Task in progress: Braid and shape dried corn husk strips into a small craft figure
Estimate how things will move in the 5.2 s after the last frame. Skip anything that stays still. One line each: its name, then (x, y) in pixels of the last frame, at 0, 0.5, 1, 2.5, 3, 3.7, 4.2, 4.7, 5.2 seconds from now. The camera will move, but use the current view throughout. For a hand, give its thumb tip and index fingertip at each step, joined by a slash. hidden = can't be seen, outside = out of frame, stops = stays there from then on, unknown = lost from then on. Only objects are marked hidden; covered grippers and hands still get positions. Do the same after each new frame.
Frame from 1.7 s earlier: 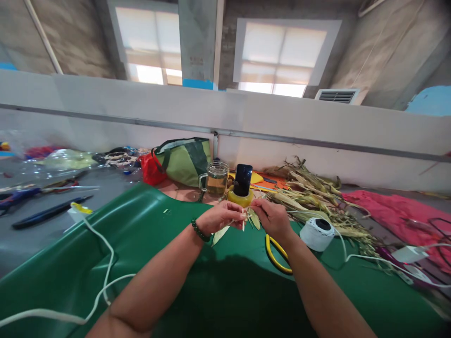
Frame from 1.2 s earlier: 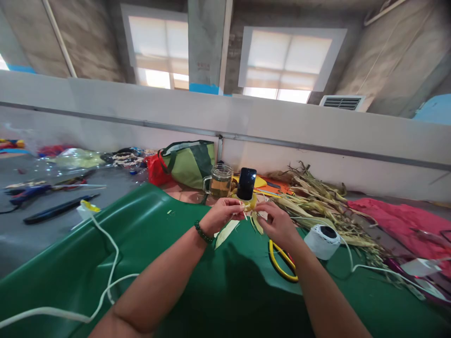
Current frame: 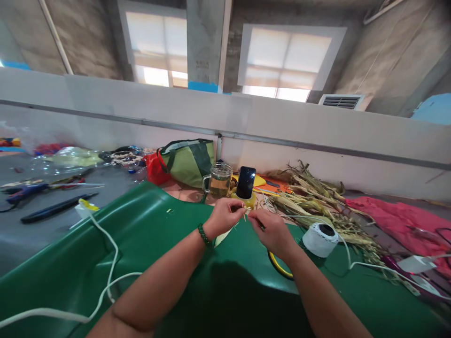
left hand: (251, 213)/(244, 217) (249, 221)/(242, 224) (247, 220)/(244, 225) (248, 215)/(245, 220) (246, 205)/(247, 209) (248, 211)/(254, 207) (248, 209)/(246, 218) (248, 201)/(243, 207) (246, 209)/(244, 215)
right hand: (251, 216)/(247, 220) (249, 216)/(246, 222) (250, 214)/(247, 220) (248, 214)/(247, 222) (251, 212)/(249, 219) (253, 209)/(252, 216) (255, 215)/(257, 222) (252, 216)/(252, 221) (253, 213)/(253, 221)

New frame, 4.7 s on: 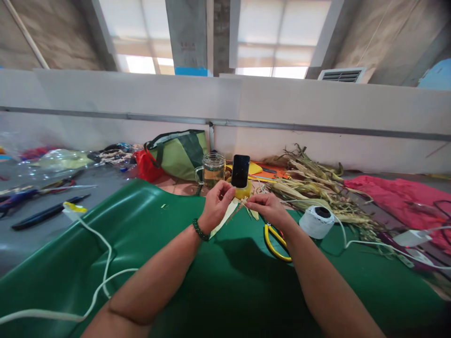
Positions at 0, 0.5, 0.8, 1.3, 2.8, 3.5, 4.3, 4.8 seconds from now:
small braided corn husk strip: (241, 202) (242, 201) (243, 200) (239, 206) (236, 221) stops
left hand: (238, 190)/(234, 196) (239, 199)/(237, 204) (243, 200)/(242, 208) (245, 206)/(241, 211) (238, 223)/(235, 222) (238, 225)/(234, 221) stops
right hand: (245, 205)/(246, 210) (245, 202)/(247, 210) (242, 205)/(242, 211) (243, 211)/(245, 215) (241, 216)/(242, 221) (239, 220)/(237, 224) (238, 222)/(238, 228) (241, 220)/(237, 223)

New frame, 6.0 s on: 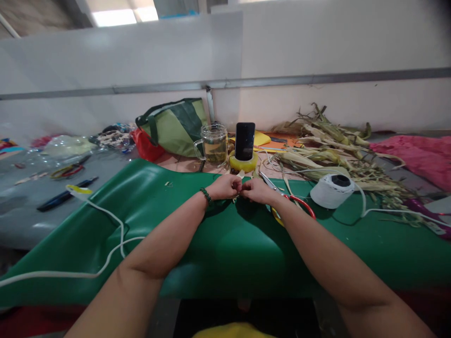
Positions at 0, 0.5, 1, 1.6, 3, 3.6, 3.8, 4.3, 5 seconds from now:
small braided corn husk strip: (237, 195) (237, 194) (232, 194) (232, 197) (234, 185) (236, 189) (237, 189) (236, 192) (235, 193)
left hand: (234, 193)/(238, 193) (235, 194)/(239, 192) (227, 190)/(235, 189) (232, 194)/(232, 197) (233, 180)/(231, 184) (235, 189)/(234, 192) (234, 194)/(236, 195) stops
right hand: (242, 195)/(242, 197) (243, 194)/(242, 199) (243, 202)/(244, 207) (247, 197)/(245, 201) (243, 189)/(239, 192) (240, 189)/(240, 193) (239, 190)/(239, 194) (241, 185)/(243, 188) (244, 191)/(243, 194)

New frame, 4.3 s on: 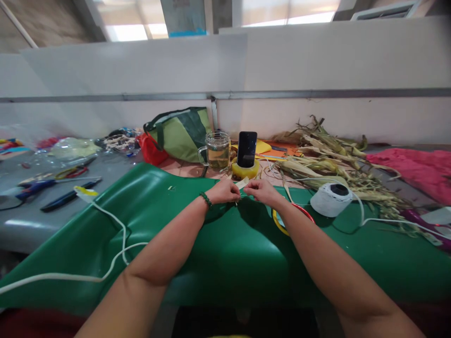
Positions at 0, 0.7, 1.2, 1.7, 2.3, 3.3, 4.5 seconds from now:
right hand: (244, 192)/(245, 195) (246, 197)/(245, 200) (243, 200)/(236, 190) (235, 198)/(237, 198) (239, 196)/(237, 200) (240, 194)/(240, 199) (248, 188)/(248, 193)

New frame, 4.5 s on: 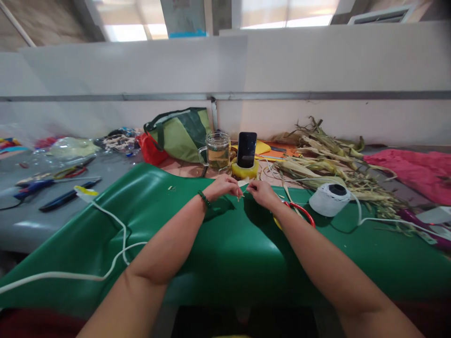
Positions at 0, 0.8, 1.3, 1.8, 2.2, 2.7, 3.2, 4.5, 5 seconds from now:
small braided corn husk strip: (240, 196) (237, 184) (247, 190) (241, 179) (246, 179) (236, 172) (240, 177) (242, 177) (246, 180)
left hand: (236, 190)/(241, 193) (229, 186)/(236, 184) (251, 199)/(254, 197) (238, 185)/(246, 176) (241, 182)/(248, 170) (237, 176)/(236, 167) (241, 177)/(233, 174) (243, 181)/(238, 177) (244, 185)/(241, 181)
right hand: (248, 188)/(248, 192) (253, 180)/(253, 185) (255, 173)/(255, 176) (267, 168)/(267, 166) (254, 174)/(252, 175) (326, 149)/(315, 157) (246, 184)/(245, 164) (264, 168)/(254, 161) (245, 182)/(242, 176)

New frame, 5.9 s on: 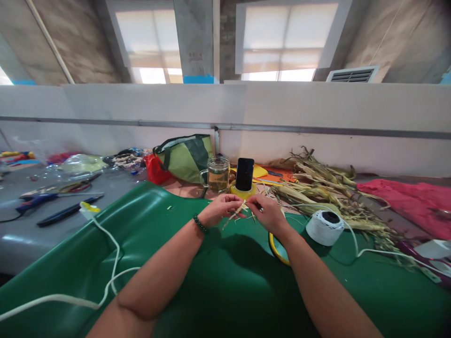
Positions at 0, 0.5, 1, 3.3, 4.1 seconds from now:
small braided corn husk strip: (241, 207) (240, 211) (234, 207) (240, 195) (239, 194)
scissors with yellow and red handles: (280, 243) (280, 243) (280, 243) hidden (265, 241)
left hand: (246, 206)/(243, 205) (246, 209)/(241, 206) (238, 203)/(236, 201) (240, 194)/(236, 194) (242, 197)/(238, 196)
right hand: (248, 203)/(247, 208) (247, 206)/(246, 210) (266, 209)/(262, 207) unknown

